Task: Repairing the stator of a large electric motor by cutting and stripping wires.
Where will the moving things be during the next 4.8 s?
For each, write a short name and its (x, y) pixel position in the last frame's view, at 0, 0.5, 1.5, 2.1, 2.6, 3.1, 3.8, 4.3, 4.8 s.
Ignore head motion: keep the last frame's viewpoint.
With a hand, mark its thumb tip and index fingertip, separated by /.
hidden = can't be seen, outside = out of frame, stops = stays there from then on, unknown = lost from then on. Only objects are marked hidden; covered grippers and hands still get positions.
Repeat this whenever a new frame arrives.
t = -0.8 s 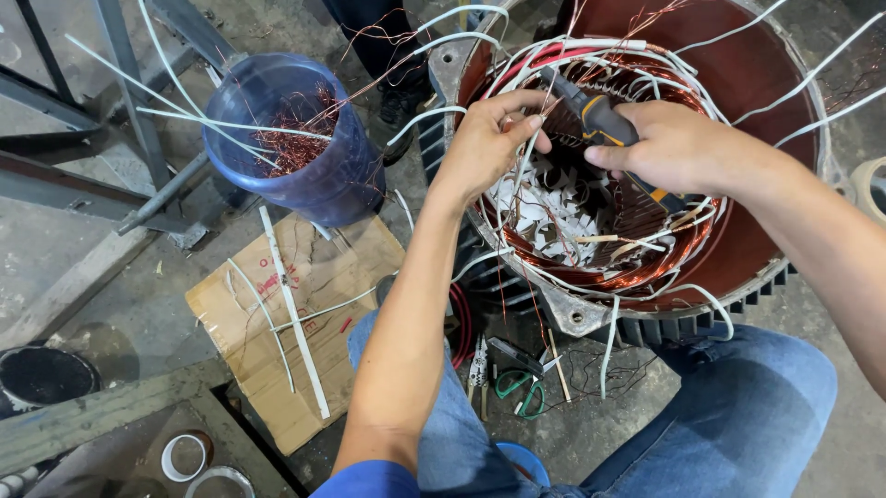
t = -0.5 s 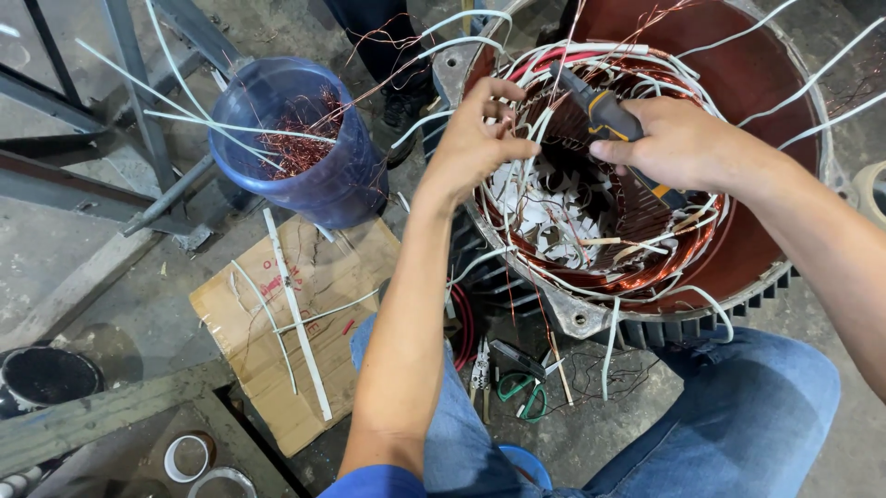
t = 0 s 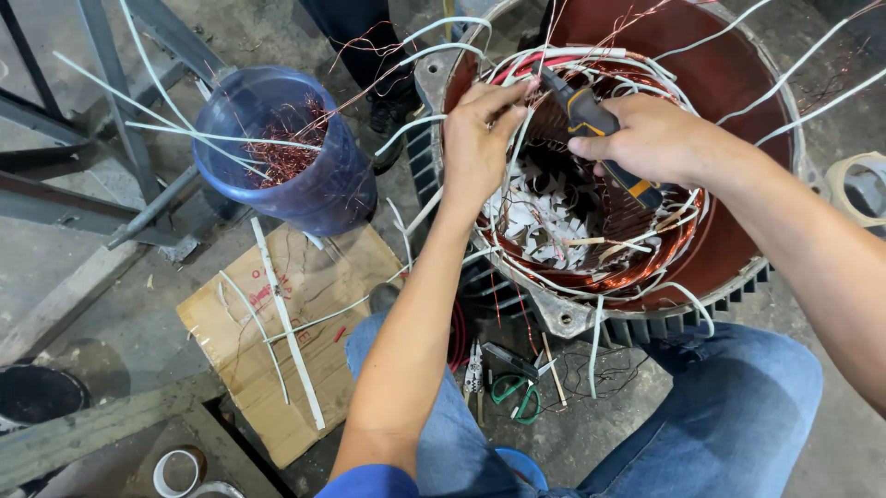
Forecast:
grey and yellow pliers: (590, 119) (592, 117) (598, 115) (601, 118) (597, 119) (572, 116) (599, 132) (599, 147) (597, 182)
white-sleeved copper lead wire: (523, 125) (534, 112) (530, 118) (531, 119) (531, 116) (527, 97) (595, 37) (624, 61) (558, 36)
left hand: (520, 114)/(528, 81) (535, 123)/(542, 98) (531, 121)/(543, 97) (533, 122)/(543, 98) (532, 123)/(542, 99) (535, 98)/(528, 79) (620, 77)/(607, 69) (602, 102)/(605, 100) (576, 55)/(577, 58)
right hand: (583, 146)/(591, 156) (584, 145)/(587, 152) (594, 144)/(598, 154) (595, 147)/(602, 151) (594, 149)/(613, 128) (573, 160)/(576, 157) (596, 174)/(600, 176) (601, 172)/(607, 169) (589, 214)/(596, 205)

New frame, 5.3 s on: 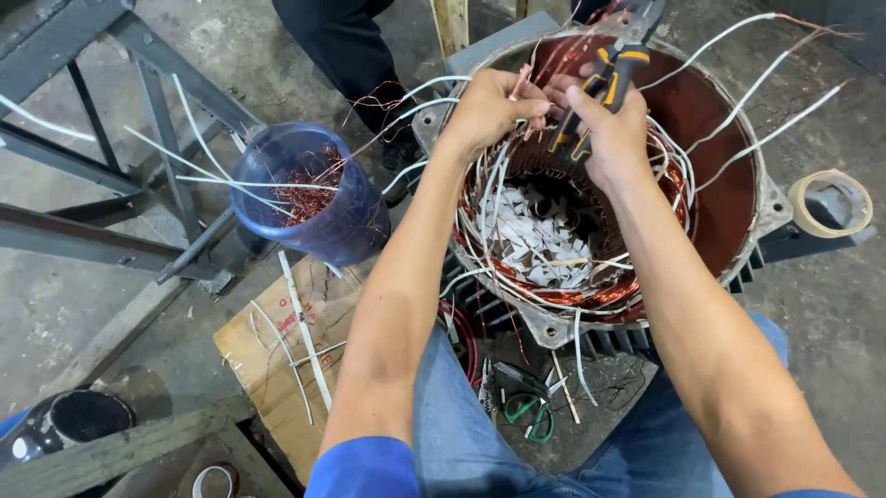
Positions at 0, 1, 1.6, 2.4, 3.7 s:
grey and yellow pliers: (616, 72) (357, 97) (396, 74) (501, 148) (598, 138)
white-sleeved copper lead wire: (515, 91) (414, 146) (478, 146) hidden hidden
left hand: (547, 110)/(544, 108) (464, 125)/(474, 114) (465, 128)/(471, 128) (420, 127)/(409, 107) (270, 469)/(273, 468)
right hand: (575, 94)/(587, 68) (331, 115)/(340, 74) (375, 110)/(353, 71) (480, 172)/(478, 173) (579, 171)/(578, 160)

